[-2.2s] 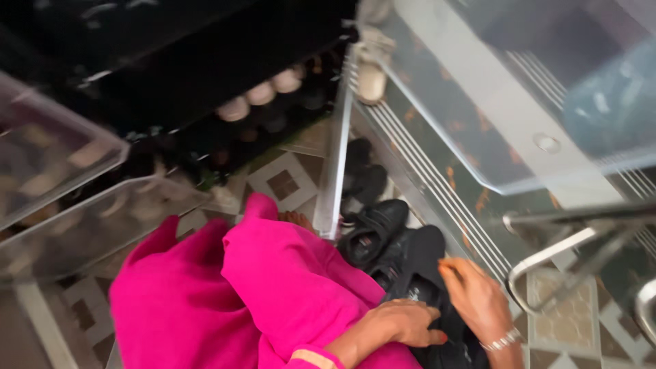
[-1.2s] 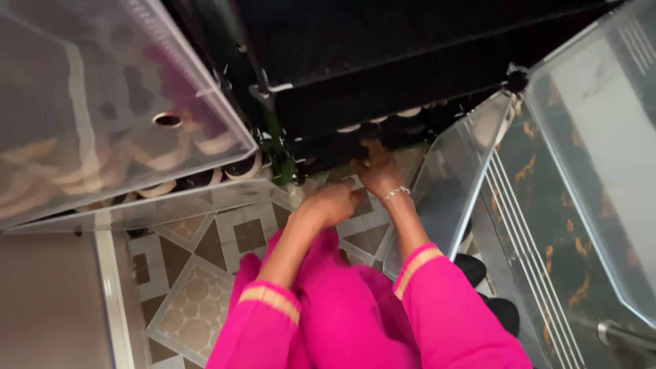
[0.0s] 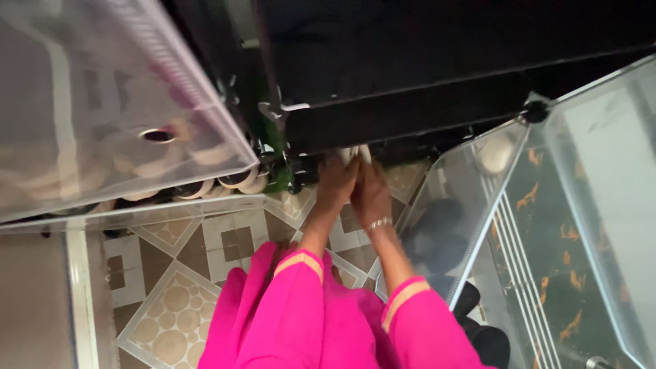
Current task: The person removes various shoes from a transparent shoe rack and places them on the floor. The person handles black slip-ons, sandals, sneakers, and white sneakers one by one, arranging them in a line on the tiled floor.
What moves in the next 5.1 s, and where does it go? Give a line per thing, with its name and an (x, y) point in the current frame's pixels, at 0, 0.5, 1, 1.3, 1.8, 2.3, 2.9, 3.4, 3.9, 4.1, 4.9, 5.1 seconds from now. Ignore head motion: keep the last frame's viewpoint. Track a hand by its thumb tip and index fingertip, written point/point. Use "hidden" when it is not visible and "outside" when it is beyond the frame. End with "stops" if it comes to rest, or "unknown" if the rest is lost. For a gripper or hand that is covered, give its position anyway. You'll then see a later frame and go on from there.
white lace-up sneaker: (354, 156) (358, 230) (377, 248) (366, 244) (296, 234) (265, 212) (284, 213) (269, 240) stops
white lace-up sneaker: (398, 138) (398, 138) (398, 138) (398, 138) (398, 138) hidden hidden hidden hidden hidden (384, 156) (376, 167)
left hand: (358, 165)/(350, 155) (360, 233)/(347, 231) (358, 243)/(339, 234) (356, 252)/(337, 243) (313, 258)/(295, 251) (288, 248)/(273, 244) (294, 250)/(278, 243) (358, 171)/(356, 156) (384, 150)/(383, 143) (381, 152)/(381, 144) (390, 183)/(389, 170) (384, 214)/(382, 198)
right hand: (354, 179)/(359, 162) (358, 268)/(365, 253) (365, 284)/(372, 265) (356, 282)/(363, 265) (311, 279)/(314, 260) (288, 264)/(289, 241) (299, 256)/(307, 232) (378, 146)/(393, 136) (383, 160)/(392, 145) (381, 166)/(387, 151) (387, 186)/(391, 177) (380, 213)/(384, 208)

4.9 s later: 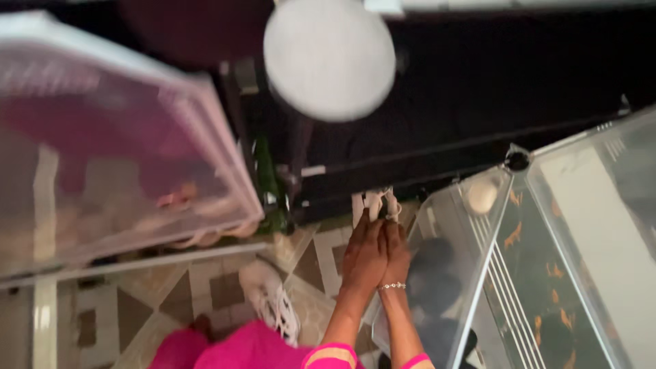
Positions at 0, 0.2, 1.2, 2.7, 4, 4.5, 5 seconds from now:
white lace-up sneaker: (375, 208) (367, 214) (291, 276) (287, 300) stops
white lace-up sneaker: (407, 161) (407, 161) (407, 161) hidden hidden (394, 198) (390, 205)
left hand: (383, 232)/(382, 217) (378, 265)/(375, 246) (304, 317)/(297, 307) (360, 242)/(356, 226) (388, 207)/(384, 189) (388, 204)/(382, 188) (387, 199)/(380, 199)
right hand: (380, 232)/(383, 222) (374, 261)/(378, 255) (299, 329)/(303, 314) (363, 242)/(372, 224) (421, 192)/(430, 184) (404, 191)/(413, 183) (386, 214)/(400, 193)

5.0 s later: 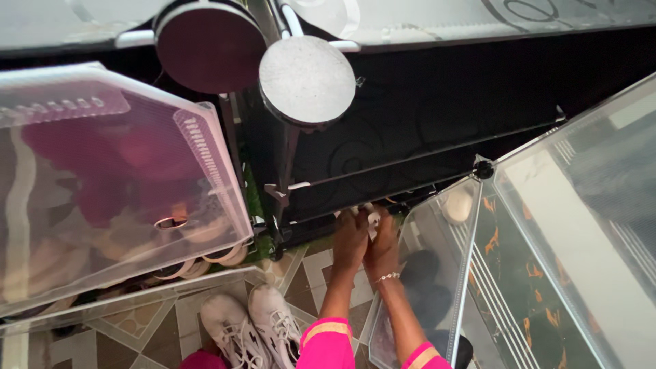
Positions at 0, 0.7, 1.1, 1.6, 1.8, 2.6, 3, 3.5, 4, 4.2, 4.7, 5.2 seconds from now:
white lace-up sneaker: (367, 217) (352, 219) (340, 256) (332, 301) (326, 308) (303, 324) (307, 327) (314, 317) stops
left hand: (363, 212)/(356, 212) (359, 223)/(345, 218) (354, 287)/(342, 267) (351, 328)/(338, 310) (346, 337)/(333, 320) (326, 350)/(307, 339) (326, 359)/(306, 349) (335, 329)/(317, 317) (359, 251)/(348, 241) (379, 221)/(370, 217) (387, 207)/(379, 194) (384, 210)/(368, 200)
right hand: (364, 227)/(375, 206) (360, 241)/(373, 223) (354, 304)/(368, 284) (355, 353)/(363, 329) (350, 361)/(356, 337) (325, 368)/(330, 348) outside/(334, 356) (345, 329)/(346, 307) (390, 205)/(403, 195) (408, 187)/(419, 174) (401, 189)/(411, 174) (401, 194)/(411, 178)

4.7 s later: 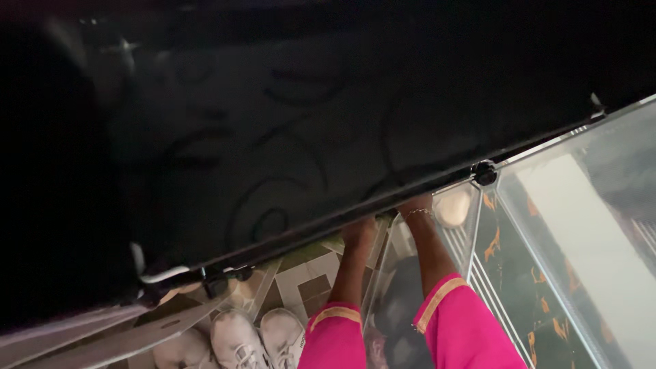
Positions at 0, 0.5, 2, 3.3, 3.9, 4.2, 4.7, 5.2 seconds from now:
pair of black pointed sandals with beige straps: hidden hidden (314, 320) outside (198, 366) (198, 367) outside outside
left hand: (373, 206)/(364, 191) (370, 209)/(352, 196) (310, 347)/(302, 319) outside outside/(215, 354) outside/(201, 368) outside (227, 346)/(199, 330)
right hand: (392, 186)/(404, 169) (391, 191)/(403, 173) (340, 324)/(370, 311) outside/(278, 366) outside/(278, 346) outside/(282, 342) outside/(291, 349) (294, 366)/(311, 327)

